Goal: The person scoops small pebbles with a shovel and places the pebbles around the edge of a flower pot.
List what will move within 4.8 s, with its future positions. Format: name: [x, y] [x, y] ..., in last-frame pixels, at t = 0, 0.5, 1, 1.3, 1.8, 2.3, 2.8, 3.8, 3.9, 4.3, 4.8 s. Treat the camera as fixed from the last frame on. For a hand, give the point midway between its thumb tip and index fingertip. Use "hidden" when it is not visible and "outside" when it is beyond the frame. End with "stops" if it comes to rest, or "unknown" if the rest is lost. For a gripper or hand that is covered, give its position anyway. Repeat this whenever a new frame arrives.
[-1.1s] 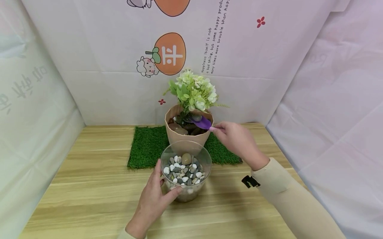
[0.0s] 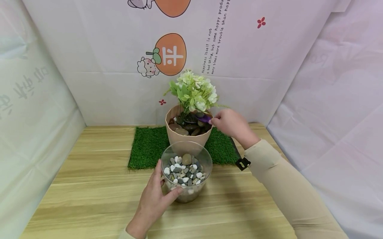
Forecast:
small purple shovel with pink handle: [206, 119] [205, 119] [206, 118] [205, 118] [204, 122] [202, 128] [198, 136] [194, 155] [194, 157] [196, 161] [197, 164]
right hand: [219, 125] [218, 124] [220, 124] [220, 126] [216, 129] [217, 135] [216, 144] [212, 160] [212, 162] [212, 165] [214, 168]

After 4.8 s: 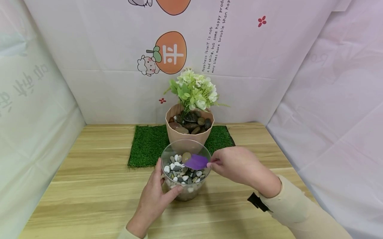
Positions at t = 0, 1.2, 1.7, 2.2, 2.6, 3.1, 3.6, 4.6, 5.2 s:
small purple shovel with pink handle: [197, 163] [194, 165] [194, 165] [192, 164] [194, 161] [190, 160] [188, 160] [182, 161] [182, 159]
tan oval pebble: [186, 157] [186, 157] [186, 157] [186, 157] [184, 155] [181, 154] [178, 154] [173, 155] [173, 152]
right hand: [214, 166] [209, 169] [210, 168] [207, 168] [209, 168] [205, 166] [203, 166] [198, 167] [198, 166]

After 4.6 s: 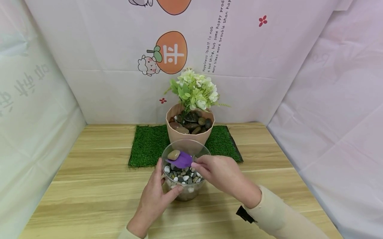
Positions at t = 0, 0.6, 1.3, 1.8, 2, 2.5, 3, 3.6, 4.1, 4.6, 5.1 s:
small purple shovel with pink handle: [183, 161] [183, 159] [182, 158] [182, 158] [183, 158] [186, 152] [189, 134] [187, 125] [186, 124] [182, 120] [182, 121]
tan oval pebble: [174, 155] [173, 153] [173, 152] [173, 152] [173, 152] [175, 146] [180, 127] [180, 119] [179, 119] hidden hidden
right hand: [198, 167] [199, 166] [199, 166] [201, 167] [201, 168] [206, 160] [205, 140] [203, 132] [204, 130] stops

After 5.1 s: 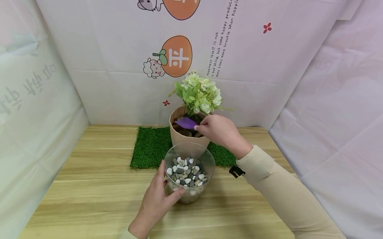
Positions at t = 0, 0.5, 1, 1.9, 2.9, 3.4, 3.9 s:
small purple shovel with pink handle: [187, 123] [188, 121] [191, 122] [207, 135] [223, 156] [221, 166] [220, 169]
right hand: [206, 131] [205, 131] [209, 130] [226, 147] [236, 168] [233, 180] [231, 188]

